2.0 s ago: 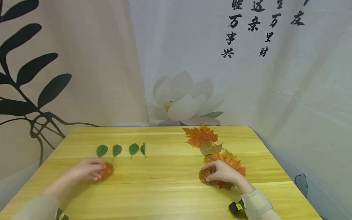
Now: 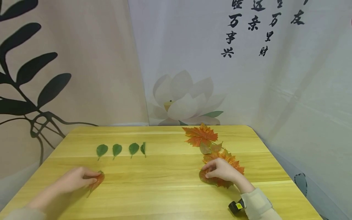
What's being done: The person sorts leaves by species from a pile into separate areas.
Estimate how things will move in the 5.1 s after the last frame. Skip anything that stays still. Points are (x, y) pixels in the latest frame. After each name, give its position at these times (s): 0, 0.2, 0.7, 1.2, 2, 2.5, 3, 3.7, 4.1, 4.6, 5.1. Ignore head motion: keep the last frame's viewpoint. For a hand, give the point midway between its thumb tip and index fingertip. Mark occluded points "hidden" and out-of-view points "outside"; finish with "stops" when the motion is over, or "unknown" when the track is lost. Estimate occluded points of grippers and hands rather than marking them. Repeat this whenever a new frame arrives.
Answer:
small orange leaf: (205, 175) (205, 175) (198, 169) (187, 165) (151, 167) (133, 169) (121, 174) (116, 180) (114, 182) stops
right hand: (200, 172) (200, 171) (193, 166) (181, 163) (147, 164) (129, 167) (117, 172) (112, 180) (110, 182) (110, 182) (110, 179)

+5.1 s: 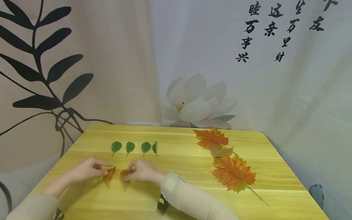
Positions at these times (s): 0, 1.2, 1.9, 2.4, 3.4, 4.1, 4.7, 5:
small orange leaf: (216, 151) hidden (215, 149) (217, 152) (217, 147) (208, 143) (193, 145) (182, 153)
small orange leaf: (227, 152) hidden (226, 148) (227, 150) (232, 146) (230, 151) stops
left hand: (108, 168) (192, 139) (211, 148) (216, 153) (211, 150) (205, 142) (191, 141) (180, 148)
right hand: (124, 174) (208, 148) (217, 149) (218, 151) (226, 140) (225, 147) stops

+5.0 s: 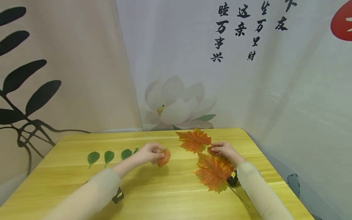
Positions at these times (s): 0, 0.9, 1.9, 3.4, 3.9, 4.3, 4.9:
small orange leaf: (163, 158) (133, 181) (119, 187) stops
small orange leaf: (212, 150) (212, 150) (211, 150) (204, 145) (191, 151) (179, 161) (155, 176)
left hand: (161, 152) (133, 176) (119, 186) stops
right hand: (208, 146) (208, 146) (208, 146) (201, 141) (187, 148) (175, 157) (151, 172)

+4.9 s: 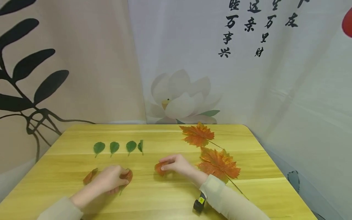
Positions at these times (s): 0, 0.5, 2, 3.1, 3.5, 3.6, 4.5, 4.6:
small orange leaf: (161, 168) (150, 174) (144, 178) (139, 178) stops
left hand: (126, 177) (126, 177) (127, 179) (130, 167) (157, 165) (166, 166) (224, 182) (226, 182)
right hand: (157, 164) (145, 169) (139, 177) (148, 167) (178, 158) (186, 156) (226, 153) (226, 152)

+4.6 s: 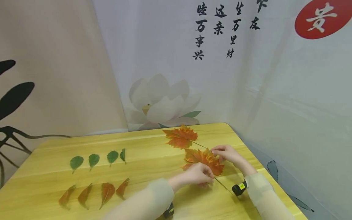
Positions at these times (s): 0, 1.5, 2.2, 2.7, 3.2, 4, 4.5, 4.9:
large orange maple leaf: (204, 163) (195, 166) (187, 171) (185, 172) (182, 173) (181, 174) (184, 172) (184, 171)
red-orange maple leaf: (181, 137) (182, 137) (190, 138) (200, 142) stops
left hand: (210, 180) (202, 189) (183, 192) unknown
right hand: (208, 151) (195, 144) (204, 151) (209, 158) (205, 150) stops

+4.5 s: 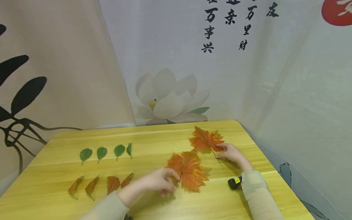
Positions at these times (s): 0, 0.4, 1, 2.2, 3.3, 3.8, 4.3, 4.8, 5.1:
large orange maple leaf: (188, 170) (188, 170) (185, 155) (157, 131) (159, 141) stops
left hand: (175, 186) (177, 186) (173, 172) (153, 142) (155, 156) (155, 156) (155, 136) (157, 138) (157, 134)

